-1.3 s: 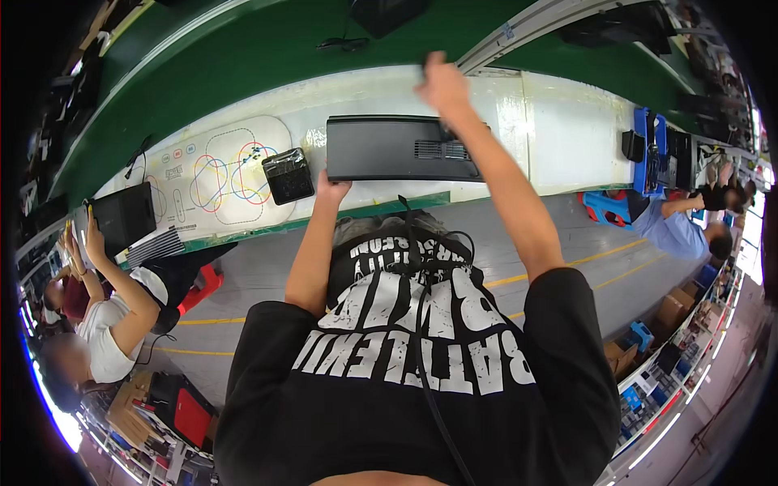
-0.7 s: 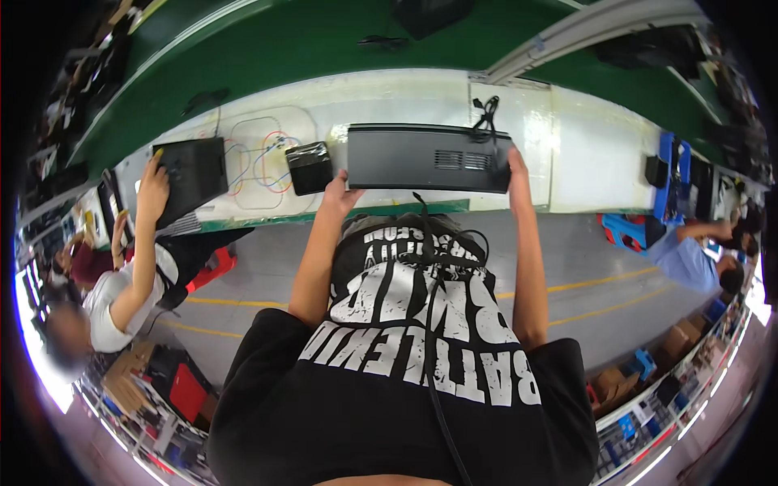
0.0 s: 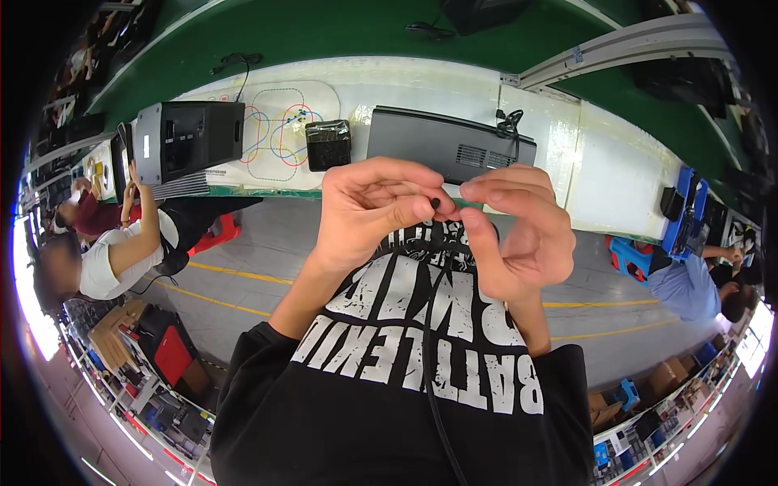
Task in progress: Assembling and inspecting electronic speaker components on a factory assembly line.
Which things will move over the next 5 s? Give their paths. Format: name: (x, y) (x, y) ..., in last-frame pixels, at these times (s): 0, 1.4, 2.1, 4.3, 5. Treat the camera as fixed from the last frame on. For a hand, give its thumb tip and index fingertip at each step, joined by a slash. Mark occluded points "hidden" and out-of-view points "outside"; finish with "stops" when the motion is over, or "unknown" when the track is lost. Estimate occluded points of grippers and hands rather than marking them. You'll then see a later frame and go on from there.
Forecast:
left hand: (423, 206)/(433, 178) (385, 159)/(393, 163) (346, 165)/(355, 163) (259, 194)/(266, 192) (265, 190)/(271, 189)
right hand: (465, 205)/(489, 195) (493, 156)/(500, 156) (562, 236)/(571, 233) (490, 158)/(491, 155) (487, 155)/(495, 150)

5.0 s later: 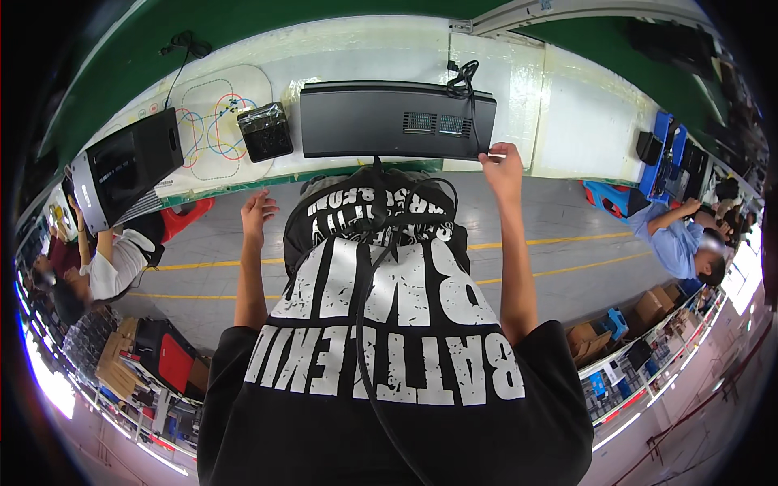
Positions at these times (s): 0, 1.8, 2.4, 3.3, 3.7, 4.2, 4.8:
small round black pad: hidden (440, 214) (468, 226) hidden hidden hidden hidden
left hand: (264, 192)/(270, 191) (429, 221)/(442, 215) (460, 222)/(467, 220) (425, 210)/(425, 213) (424, 211)/(424, 213) (403, 185)/(414, 190) (396, 188)/(416, 198)
right hand: (485, 155)/(493, 150) (452, 219)/(468, 208) (472, 230)/(509, 226) (500, 186)/(500, 184) (500, 190)/(497, 184) (502, 191)/(499, 188) (495, 191)/(499, 185)

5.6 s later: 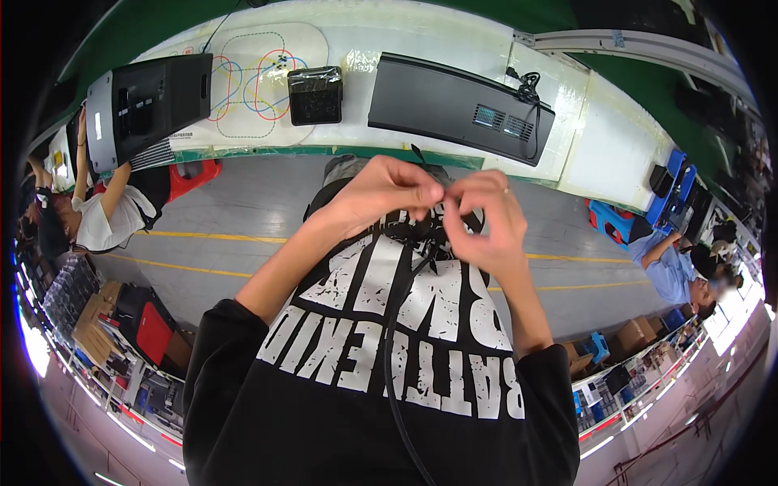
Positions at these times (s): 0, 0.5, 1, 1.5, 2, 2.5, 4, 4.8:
black speaker cabinet with power cord: (461, 106) (461, 106) (461, 106) (461, 106) (461, 106) (463, 110) (475, 117) (449, 105)
left hand: (440, 195)/(436, 204) (394, 150)/(401, 166) (396, 146)/(405, 163) (367, 128)/(379, 141) (357, 114)/(369, 123) (366, 101)/(369, 92) (283, 95)/(283, 88) (284, 69)/(284, 66)
right hand: (456, 193)/(470, 200) (477, 147)/(483, 151) (481, 152)/(483, 150) (486, 157)/(488, 156) (476, 161)/(473, 152) (541, 166)/(544, 161) (563, 117)/(572, 107) (295, 65)/(292, 64)

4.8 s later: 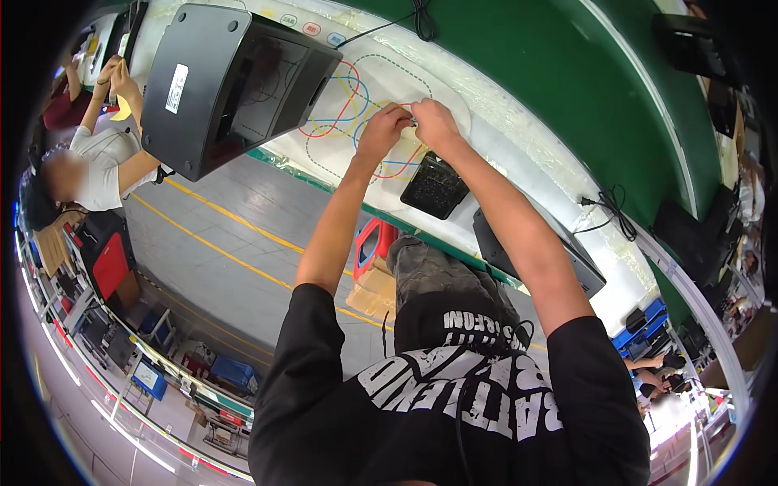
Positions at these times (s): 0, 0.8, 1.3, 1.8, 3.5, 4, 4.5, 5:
small round black pad: hidden (613, 354) (594, 355) (575, 335) hidden hidden hidden hidden
left hand: (411, 121)/(411, 117) (421, 116)/(418, 113) (589, 358)/(593, 351) (572, 331)/(569, 329) unknown
right hand: (420, 121)/(418, 117) (615, 356)/(628, 344) (593, 355)/(604, 363) (581, 335)/(590, 344) (591, 275)/(593, 274) (586, 269)/(591, 262) (599, 290)/(601, 288) (601, 327)/(611, 328)

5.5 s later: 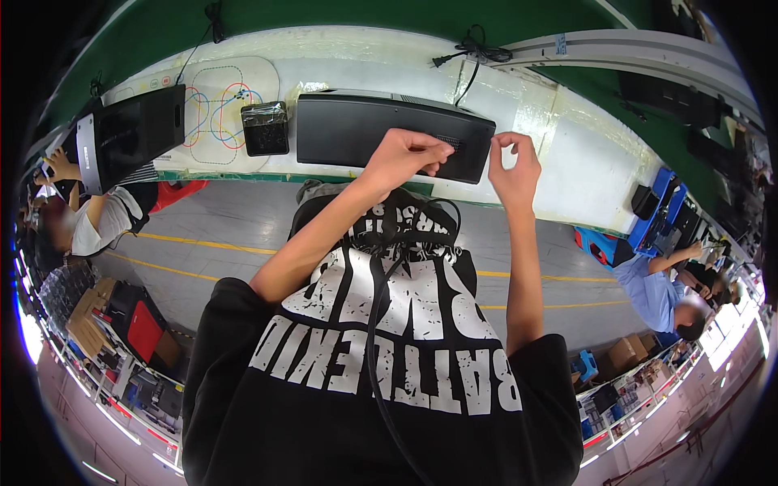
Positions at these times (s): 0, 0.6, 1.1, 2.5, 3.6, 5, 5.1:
left hand: (450, 153)/(451, 157) (421, 151)/(424, 153) (408, 137)/(416, 137) (384, 204)/(388, 195) (374, 139)/(373, 139) (311, 132)/(304, 120) (319, 147)/(300, 133)
right hand: (494, 143)/(502, 143) (495, 126)/(498, 119) (485, 130)/(493, 122) (394, 202)/(399, 211) (426, 115)/(431, 115) (418, 98)/(421, 84) (443, 91)/(446, 95)

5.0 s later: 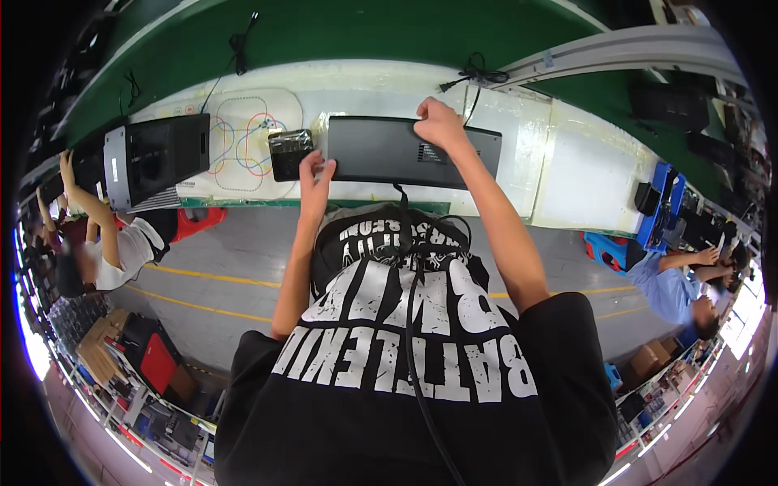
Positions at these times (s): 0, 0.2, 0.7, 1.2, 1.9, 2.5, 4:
black speaker cabinet with power cord: (413, 152) (399, 156) (386, 137) (349, 0) outside outside outside
black speaker cabinet with power cord: (156, 158) (156, 158) (156, 158) (156, 158) (151, 162) (82, 134) (400, 156)
left hand: (330, 161)/(323, 151) (338, 175)/(318, 164) (310, 128)/(322, 140) (159, 148)/(164, 127) (134, 186)/(135, 174) (40, 213)/(41, 179) (319, 156)/(325, 151)
right hand: (424, 125)/(426, 113) (447, 117)/(449, 121) (497, 91)/(469, 95) outside outside (330, 92)/(308, 129) (490, 150)/(478, 156)

